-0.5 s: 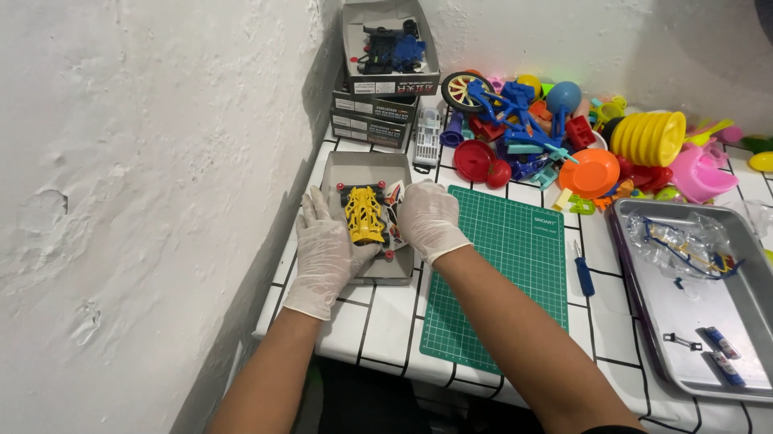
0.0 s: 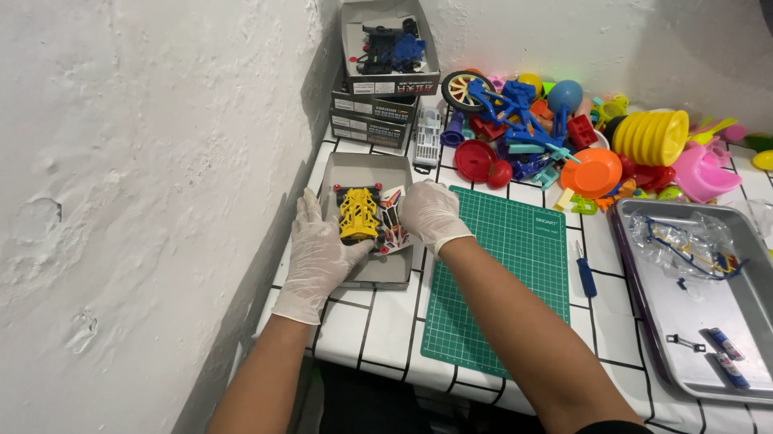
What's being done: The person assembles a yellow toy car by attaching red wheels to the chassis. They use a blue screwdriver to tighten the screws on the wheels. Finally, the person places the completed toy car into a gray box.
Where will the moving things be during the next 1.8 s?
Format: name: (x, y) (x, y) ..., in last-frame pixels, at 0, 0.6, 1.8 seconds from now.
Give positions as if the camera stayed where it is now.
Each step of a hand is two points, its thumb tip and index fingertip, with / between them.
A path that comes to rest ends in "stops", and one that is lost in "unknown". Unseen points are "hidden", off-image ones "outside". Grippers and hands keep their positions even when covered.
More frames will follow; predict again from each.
right hand: (411, 206)/(417, 206) (407, 212)/(415, 210) (432, 229)/(440, 218)

